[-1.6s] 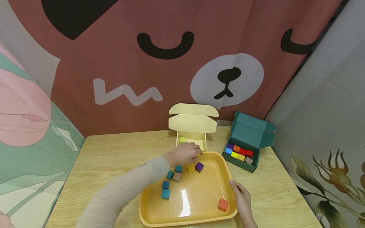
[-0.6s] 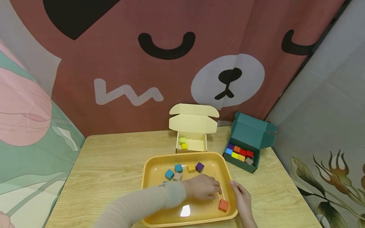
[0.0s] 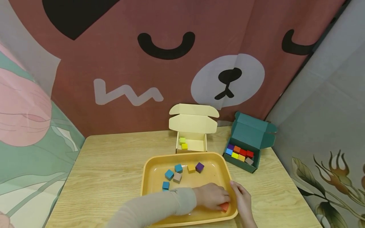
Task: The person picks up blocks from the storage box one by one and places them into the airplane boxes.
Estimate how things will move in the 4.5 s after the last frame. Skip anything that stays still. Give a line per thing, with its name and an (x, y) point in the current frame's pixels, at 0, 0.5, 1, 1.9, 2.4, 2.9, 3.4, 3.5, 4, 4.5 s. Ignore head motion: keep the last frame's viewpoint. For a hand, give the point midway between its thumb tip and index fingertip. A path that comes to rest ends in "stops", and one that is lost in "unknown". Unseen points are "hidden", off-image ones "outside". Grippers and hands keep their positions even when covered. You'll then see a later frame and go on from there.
orange-red cube block: (225, 206) (225, 207) (217, 202) (200, 174) (197, 159) (194, 144) (190, 139) stops
left hand: (228, 207) (228, 208) (223, 204) (205, 175) (201, 160) (197, 145) (193, 140) (193, 139) (191, 137) (190, 138)

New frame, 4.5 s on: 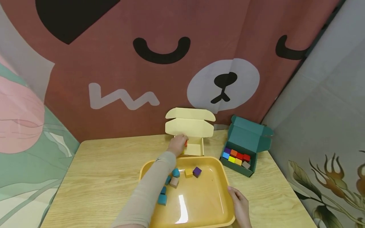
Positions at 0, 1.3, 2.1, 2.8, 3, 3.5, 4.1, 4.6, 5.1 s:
left hand: (187, 142) (195, 148) (203, 160) (208, 173) (207, 174) (204, 174) (202, 174) (203, 174) (201, 168)

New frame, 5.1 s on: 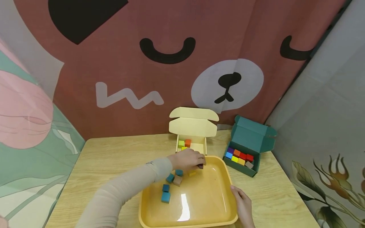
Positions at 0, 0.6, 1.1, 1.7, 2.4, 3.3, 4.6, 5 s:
purple cube block: (201, 165) (195, 146) stops
left hand: (204, 167) (199, 148) (198, 146) (197, 145) (197, 145) (195, 142) (192, 162) (188, 174)

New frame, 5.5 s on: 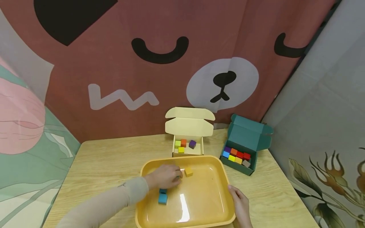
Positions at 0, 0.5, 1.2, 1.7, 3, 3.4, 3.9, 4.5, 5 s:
tan cube block: (175, 183) (175, 183) (179, 180) (190, 164) (197, 144) stops
left hand: (182, 180) (179, 184) (185, 181) (194, 165) (201, 146) (202, 143) stops

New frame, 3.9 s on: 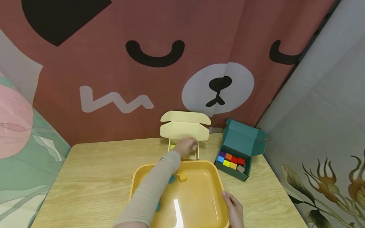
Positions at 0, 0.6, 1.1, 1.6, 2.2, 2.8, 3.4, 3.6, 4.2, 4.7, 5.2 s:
amber-yellow cube block: (183, 177) (183, 177) (183, 177) (183, 177) (183, 177) (183, 177) (184, 177) (184, 178) (185, 180) (184, 175) (190, 160)
left hand: (198, 147) (196, 148) (196, 147) (197, 147) (191, 159) (193, 173) (188, 178) (186, 178) (186, 181) (186, 175) (192, 162)

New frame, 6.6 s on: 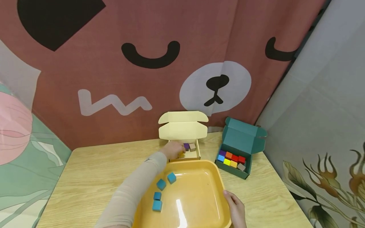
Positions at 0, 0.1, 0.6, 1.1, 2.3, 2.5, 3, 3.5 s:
left hand: (184, 154) (183, 154) (184, 153) (181, 154) (181, 176) (179, 178) (175, 182) (178, 181)

